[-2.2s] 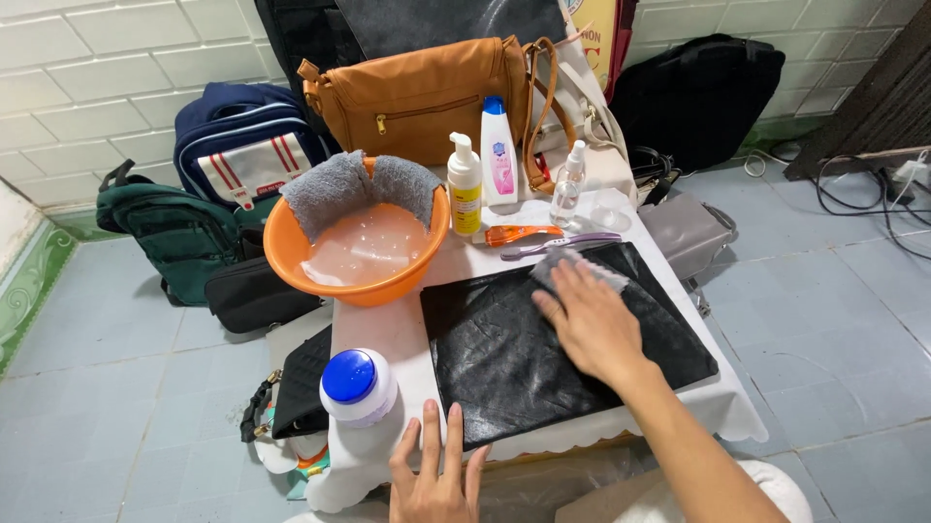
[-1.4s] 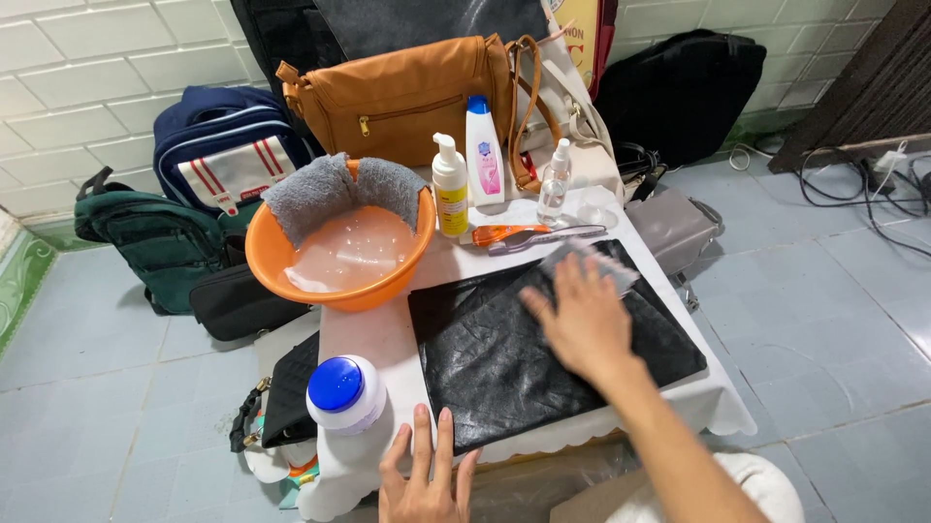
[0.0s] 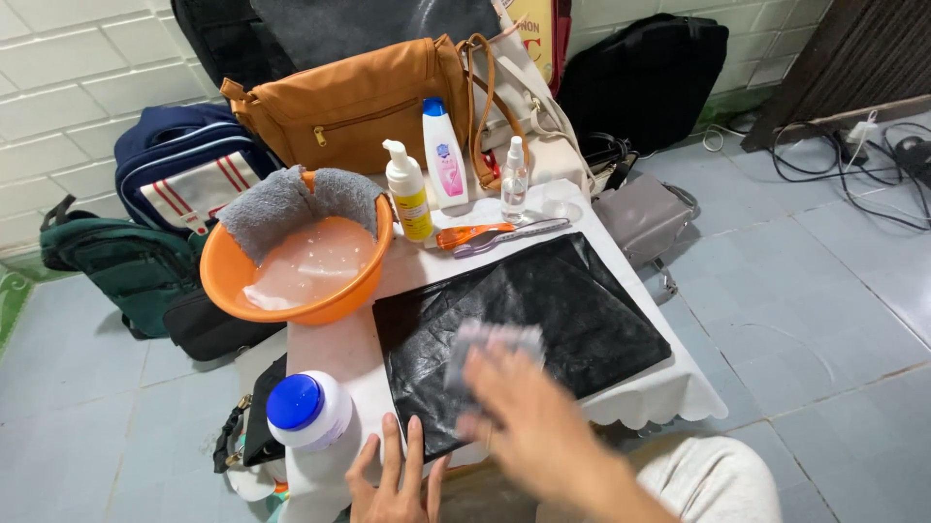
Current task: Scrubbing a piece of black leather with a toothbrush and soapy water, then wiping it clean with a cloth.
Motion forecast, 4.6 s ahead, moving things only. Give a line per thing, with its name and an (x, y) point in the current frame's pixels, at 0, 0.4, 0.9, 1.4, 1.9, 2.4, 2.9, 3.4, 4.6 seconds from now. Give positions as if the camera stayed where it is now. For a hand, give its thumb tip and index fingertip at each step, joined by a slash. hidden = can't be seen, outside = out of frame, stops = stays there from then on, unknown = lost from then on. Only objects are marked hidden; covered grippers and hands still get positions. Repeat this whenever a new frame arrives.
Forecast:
small grey cloth with pink scalloped edge: (493, 357) (595, 280) (474, 387) (457, 372) (415, 307) (446, 421) (398, 321) (399, 352) (466, 288)
right hand: (465, 421)/(471, 364) (562, 316)/(576, 279) (449, 435)/(453, 379) (423, 443)/(434, 382) (383, 365)/(396, 316) (425, 506)/(419, 436) (369, 384)/(377, 339) (375, 410)/(376, 359) (434, 342)/(448, 292)

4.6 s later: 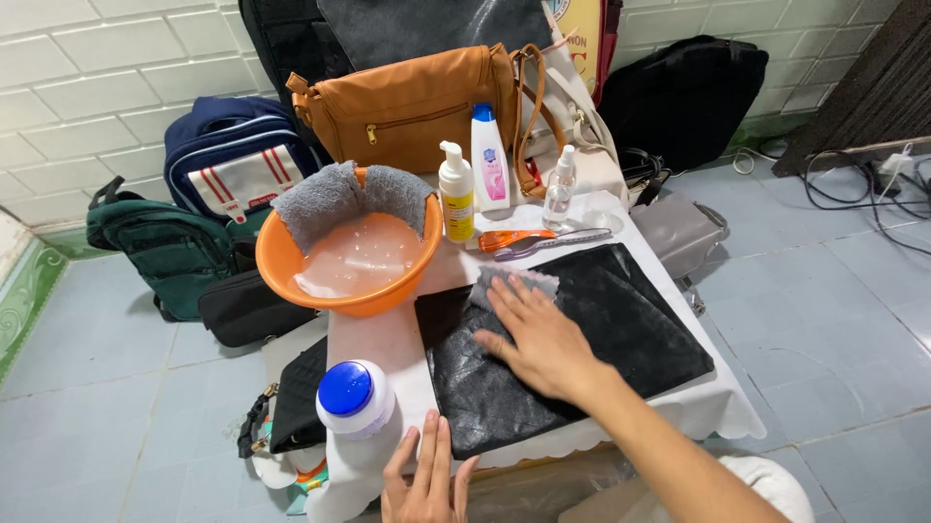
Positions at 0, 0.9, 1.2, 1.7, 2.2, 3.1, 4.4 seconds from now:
small grey cloth with pink scalloped edge: (514, 291) (459, 302) (482, 397) (480, 407) (481, 350) (482, 404) (538, 339)
left hand: (470, 461)/(446, 428) (470, 461)/(446, 424) (466, 465)/(450, 426) (474, 469)/(424, 425) (471, 466)/(432, 419) (460, 463)/(451, 430) (509, 462)/(477, 413)
right hand: (480, 342)/(493, 294) (425, 350)/(439, 302) (447, 485)/(455, 406) (460, 469)/(453, 411) (453, 413)/(457, 353) (471, 465)/(454, 423) (506, 389)/(514, 342)

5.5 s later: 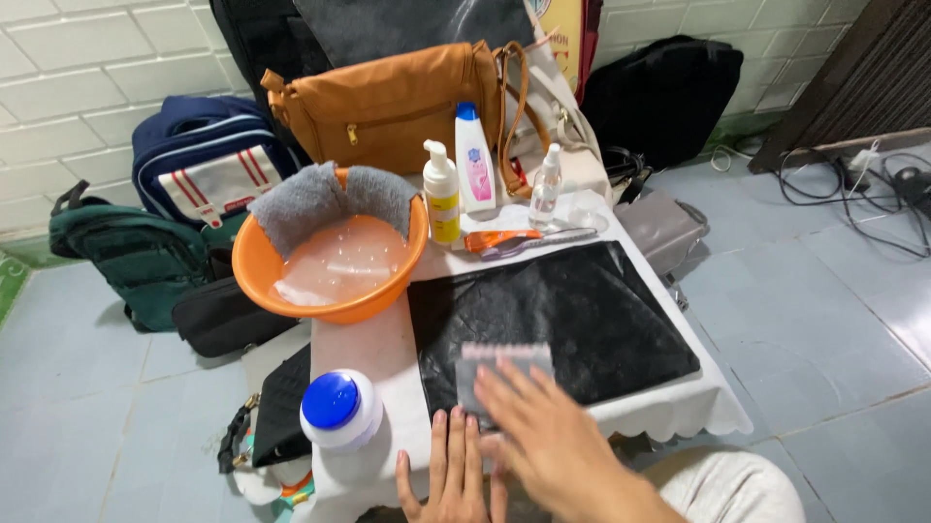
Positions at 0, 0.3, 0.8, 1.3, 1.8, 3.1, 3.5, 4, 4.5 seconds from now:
small grey cloth with pink scalloped edge: (503, 376) (459, 344) (471, 347) (543, 300) (543, 370) (596, 292) (586, 301) (600, 281) (604, 371)
left hand: (499, 470)/(472, 422) (499, 464)/(469, 421) (497, 462)/(468, 419) (496, 464)/(471, 420) (497, 461)/(471, 414) (548, 402)/(517, 362) (538, 368)/(515, 337) (535, 343)/(516, 316) (536, 347)/(519, 320)
right hand: (482, 433)/(477, 381) (444, 395)/(437, 352) (460, 396)/(450, 356) (523, 342)/(523, 297) (521, 437)/(517, 370) (570, 332)/(574, 290) (556, 350)/(564, 302) (571, 316)/(577, 279) (579, 429)/(578, 368)

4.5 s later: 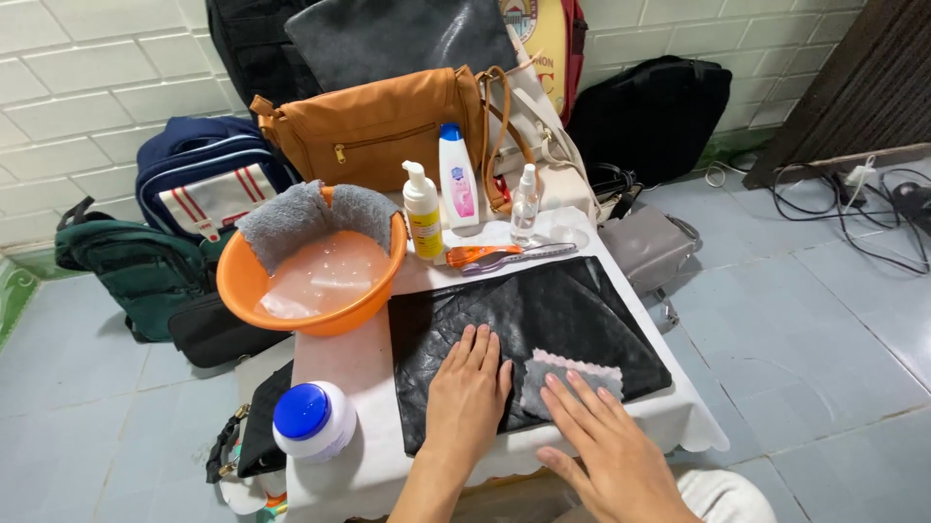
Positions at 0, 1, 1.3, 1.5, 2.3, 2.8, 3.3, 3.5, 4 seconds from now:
small grey cloth with pink scalloped edge: (569, 386) (550, 342) (526, 286) (510, 355) (540, 377) (601, 281) (597, 305) (593, 266) (591, 351)
left hand: (505, 362)/(490, 335) (506, 364)/(492, 335) (484, 367)/(473, 324) (432, 392)/(410, 351) (424, 418)/(402, 383) stops
right hand: (542, 445)/(546, 383) (524, 387)/(525, 343) (493, 326)/(504, 289) (478, 414)/(485, 360) (525, 427)/(522, 374) (571, 322)/(586, 280) (561, 346)/(578, 301) (550, 296)/(583, 261) (563, 394)/(572, 345)

